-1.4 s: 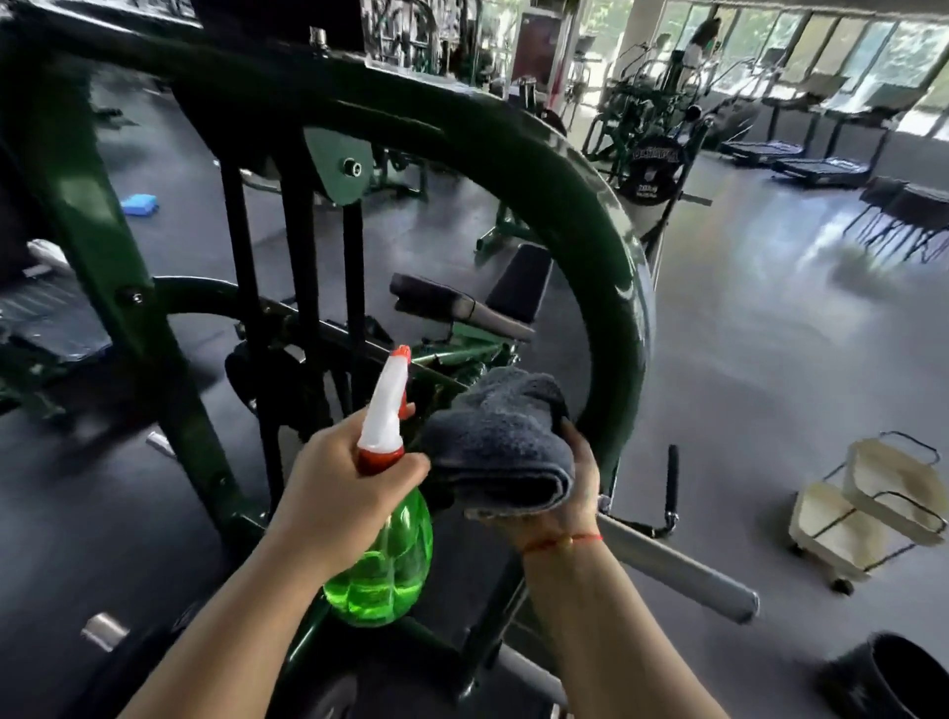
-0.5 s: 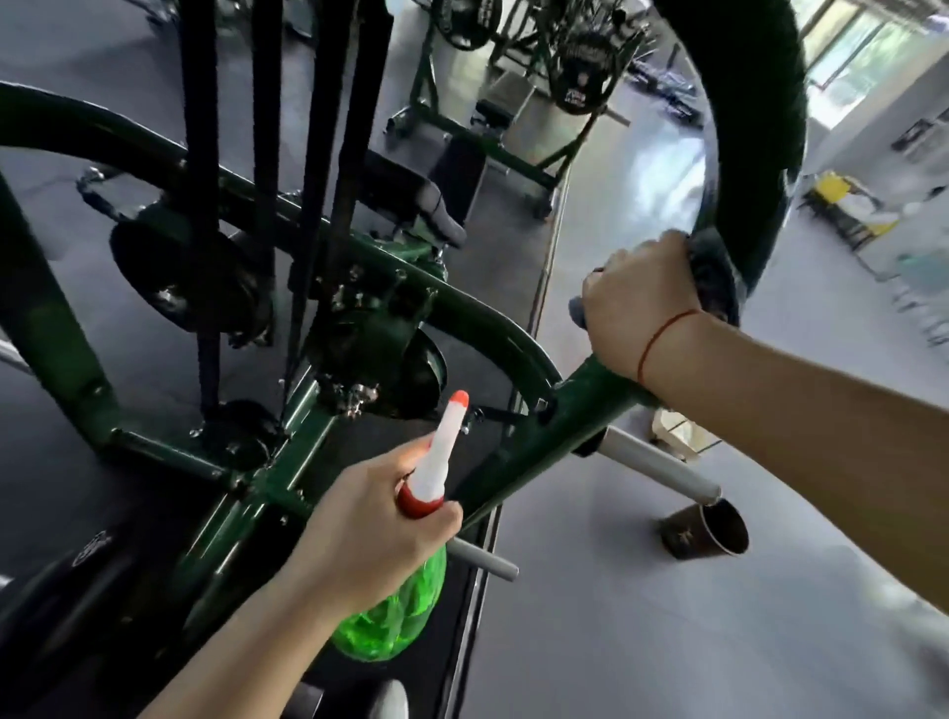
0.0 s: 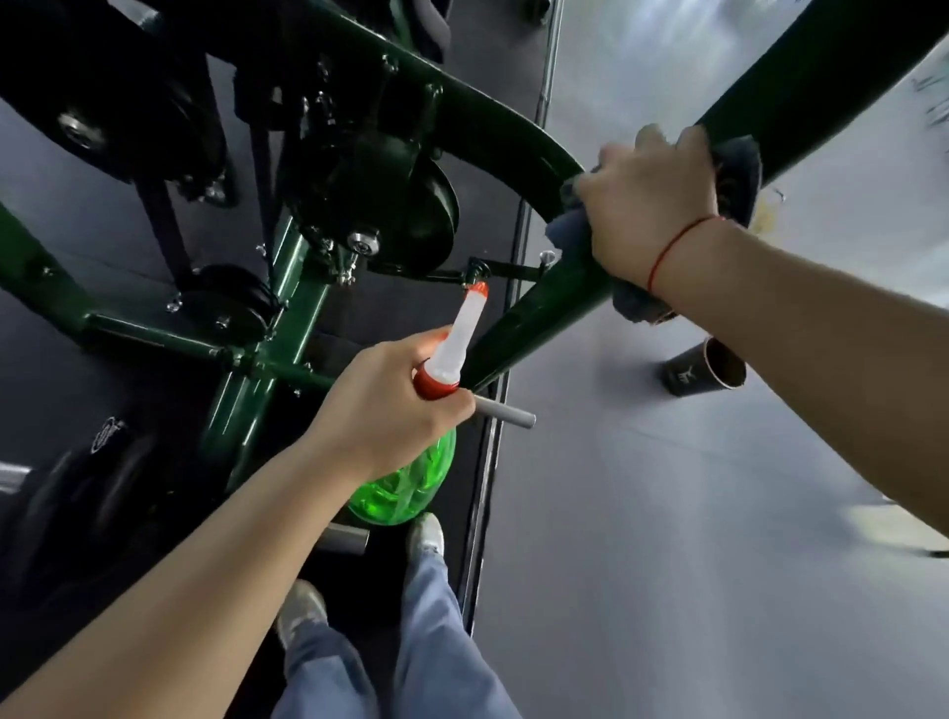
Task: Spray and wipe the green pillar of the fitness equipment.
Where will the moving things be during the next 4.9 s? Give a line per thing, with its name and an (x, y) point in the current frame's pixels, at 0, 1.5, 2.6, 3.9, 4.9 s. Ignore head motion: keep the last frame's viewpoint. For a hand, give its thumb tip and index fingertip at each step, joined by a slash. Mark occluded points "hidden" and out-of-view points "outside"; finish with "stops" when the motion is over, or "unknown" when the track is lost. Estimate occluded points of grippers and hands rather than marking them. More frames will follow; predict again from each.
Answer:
green spray bottle with white and red nozzle: (417, 430) (471, 426) (431, 431) (391, 453) (452, 425)
dark blue-gray cleaning cloth: (667, 222) (563, 273) (523, 318) (453, 374) (576, 323)
left hand: (469, 392)/(477, 359) (505, 390)/(496, 397) (446, 396)/(441, 387) (402, 423)/(392, 418) (489, 390)/(494, 361)
right hand: (586, 214)/(597, 197) (512, 276)/(514, 265) (485, 332)/(484, 310) (437, 405)/(441, 394) (566, 344)/(583, 295)

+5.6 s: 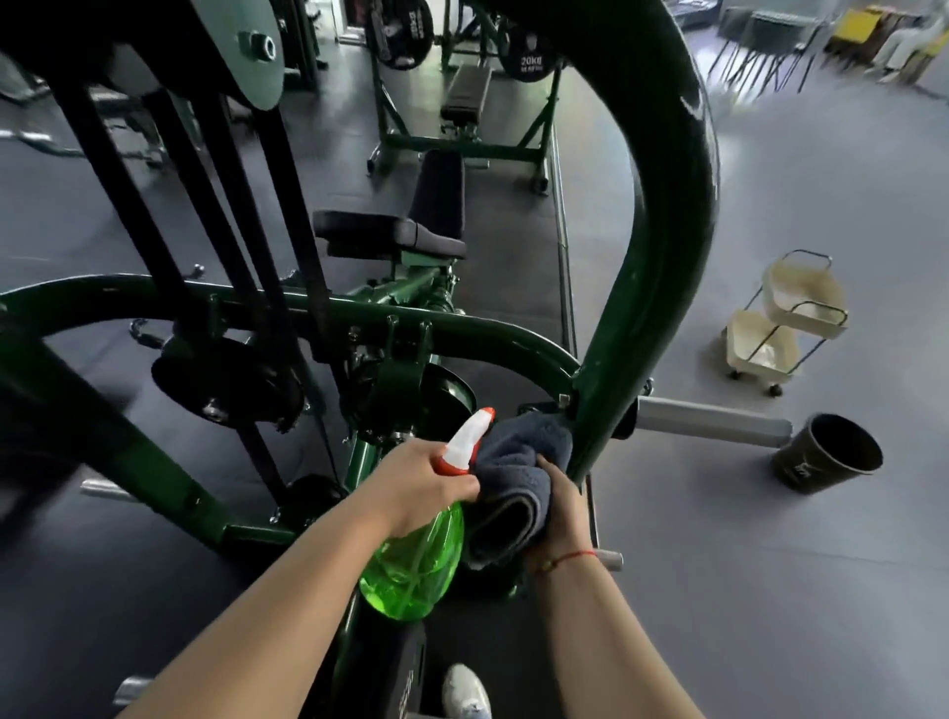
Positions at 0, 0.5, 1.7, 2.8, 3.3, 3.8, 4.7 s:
green spray bottle with white and red nozzle: (426, 526) (451, 433) (388, 399) (376, 398) (365, 405) (335, 414) (338, 442)
dark blue-gray cleaning cloth: (515, 482) (518, 419) (522, 304) (481, 384) (451, 379) (424, 375) (401, 341)
left hand: (473, 490)/(445, 492) (496, 409)/(484, 406) (423, 359)/(408, 366) (409, 355)/(390, 358) (400, 365)/(391, 366) (366, 367)/(349, 372) (361, 398)/(342, 408)
right hand: (532, 455)/(517, 456) (532, 426)/(520, 411) (526, 307)/(575, 284) (510, 382)/(500, 372) unknown

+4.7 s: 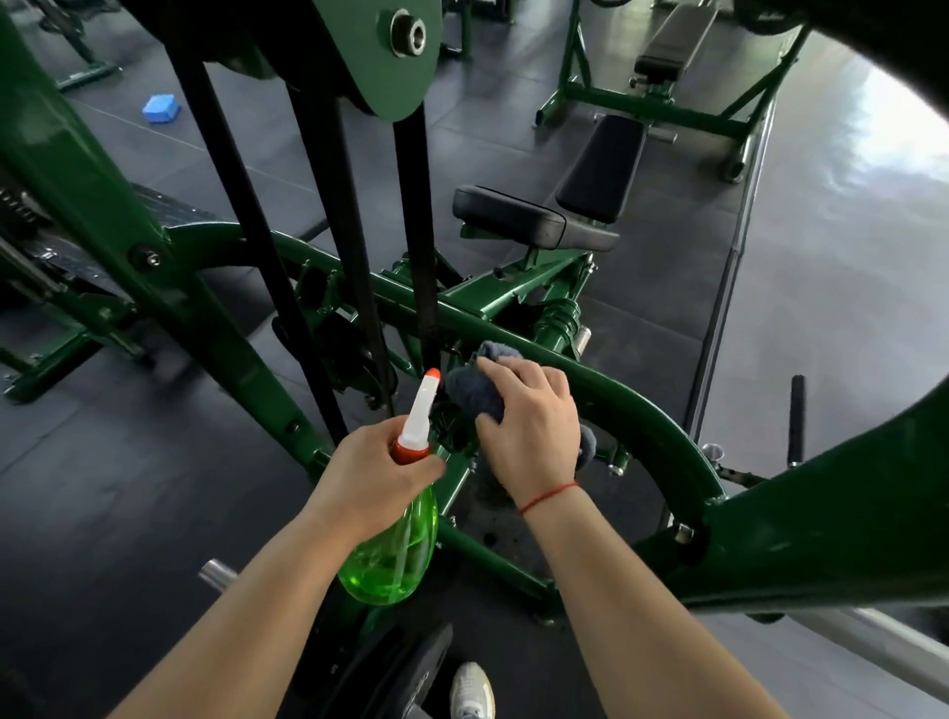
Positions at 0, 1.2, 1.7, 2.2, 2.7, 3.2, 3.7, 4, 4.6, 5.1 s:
green spray bottle with white and red nozzle: (397, 507) outside outside outside outside outside (563, 713) (548, 705) (571, 683) (571, 681)
dark blue-gray cleaning cloth: (501, 394) (680, 511) outside outside outside (675, 680) (613, 615) (648, 653) (644, 654) (637, 620)
left hand: (436, 460)/(412, 466) (417, 676)/(412, 660) outside outside outside outside (582, 684)/(570, 687) (564, 674)/(556, 675) (593, 670)/(597, 647) (591, 671)/(584, 650)
right hand: (489, 416)/(487, 362) (586, 533)/(589, 506) outside outside outside (681, 665)/(686, 632) (594, 622)/(609, 597) (643, 653)/(651, 625) (650, 637)/(652, 621) (632, 591)/(636, 595)

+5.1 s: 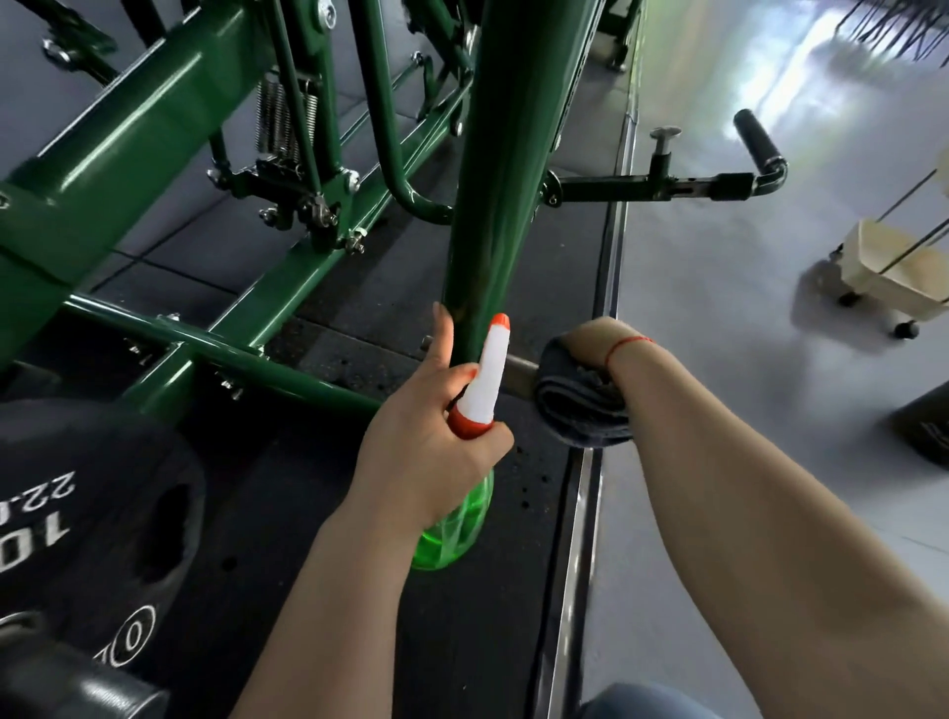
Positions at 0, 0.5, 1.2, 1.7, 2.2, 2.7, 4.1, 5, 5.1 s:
green spray bottle with white and red nozzle: (457, 467) (444, 462) (454, 472) (454, 472) (459, 473) (456, 473) (465, 463) (435, 464) (432, 460)
dark blue-gray cleaning cloth: (581, 393) (549, 372) (533, 380) (653, 434) (564, 382) (640, 430) (533, 424) (537, 333) (531, 302)
left hand: (500, 432)/(481, 395) (499, 426)/(498, 394) (509, 429)/(497, 373) (509, 425)/(509, 399) (520, 428)/(515, 401) (515, 424)/(514, 373) (509, 424)/(505, 408) (478, 430)/(453, 304) (479, 429)/(459, 324)
right hand: (568, 336)/(574, 355) (509, 388)/(530, 336) (530, 324)/(545, 329) (642, 374)/(653, 386) (537, 341)/(535, 326) (640, 438)/(703, 398) (551, 406)/(514, 395) (534, 326)/(558, 307) (531, 302)/(565, 274)

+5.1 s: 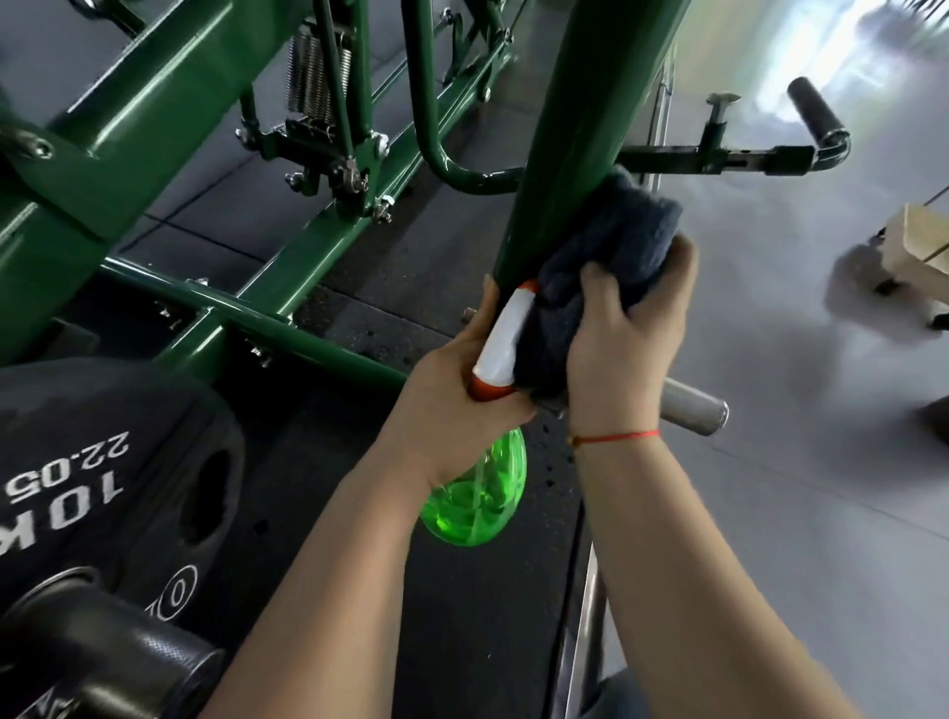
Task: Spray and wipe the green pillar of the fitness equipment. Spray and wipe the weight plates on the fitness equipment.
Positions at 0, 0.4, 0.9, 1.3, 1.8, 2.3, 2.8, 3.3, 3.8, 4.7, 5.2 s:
green spray bottle with white and red nozzle: (483, 434) (394, 439) (363, 434) (348, 446) (386, 429) (383, 439) (358, 466) (304, 457) (276, 466) outside outside
dark blue-gray cleaning cloth: (593, 274) (518, 352) (511, 275) (503, 416) (492, 351) (508, 456) (489, 432) (405, 472) (473, 355) (276, 501) (272, 568)
left hand: (534, 405)/(513, 295) (427, 379)/(398, 394) (393, 369)/(360, 396) (379, 373)/(358, 392) (413, 362)/(395, 370) (411, 374)/(394, 376) (394, 404)/(371, 406) (333, 382)/(315, 382) (305, 387)/(283, 392) outside outside
right hand: (596, 274)/(630, 245) (484, 378)/(544, 348) (502, 334)/(511, 256) (445, 450)/(438, 440) (494, 382)/(499, 338) (522, 439)/(541, 436) (507, 402)/(510, 393) (403, 440)/(404, 406) (429, 377)/(448, 367) (279, 473)/(265, 429) (261, 519)/(246, 487)

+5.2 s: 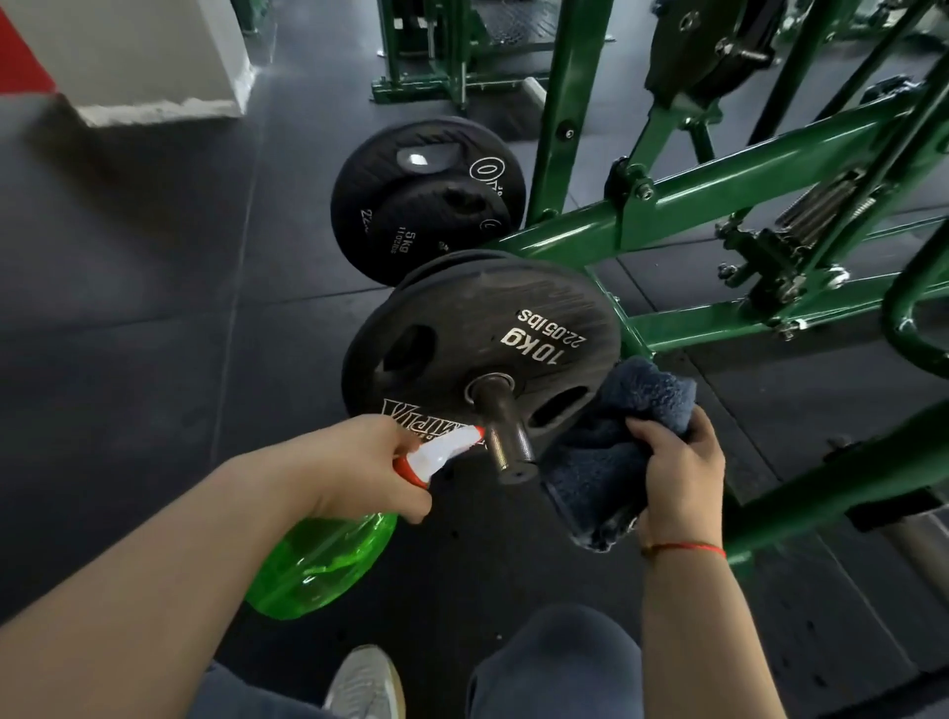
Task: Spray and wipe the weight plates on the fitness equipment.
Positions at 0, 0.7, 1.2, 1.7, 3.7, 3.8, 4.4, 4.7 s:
green spray bottle with white and red nozzle: (356, 519) (376, 416) (378, 407) (369, 405) (402, 381) (410, 403) (417, 473) (402, 511)
dark blue-gray cleaning cloth: (615, 449) (552, 438) (530, 422) (531, 440) hidden hidden (618, 458) (601, 457)
left hand: (428, 515)/(422, 493) (436, 375)/(424, 354) (430, 349)/(409, 334) (420, 344)/(391, 302) (448, 319)/(423, 320) (460, 342)/(434, 341) (477, 437)/(449, 429) (450, 473)/(437, 463)
right hand: (628, 422)/(646, 399) (469, 429)/(469, 386) (438, 441)/(437, 415) (446, 486)/(447, 460) unknown

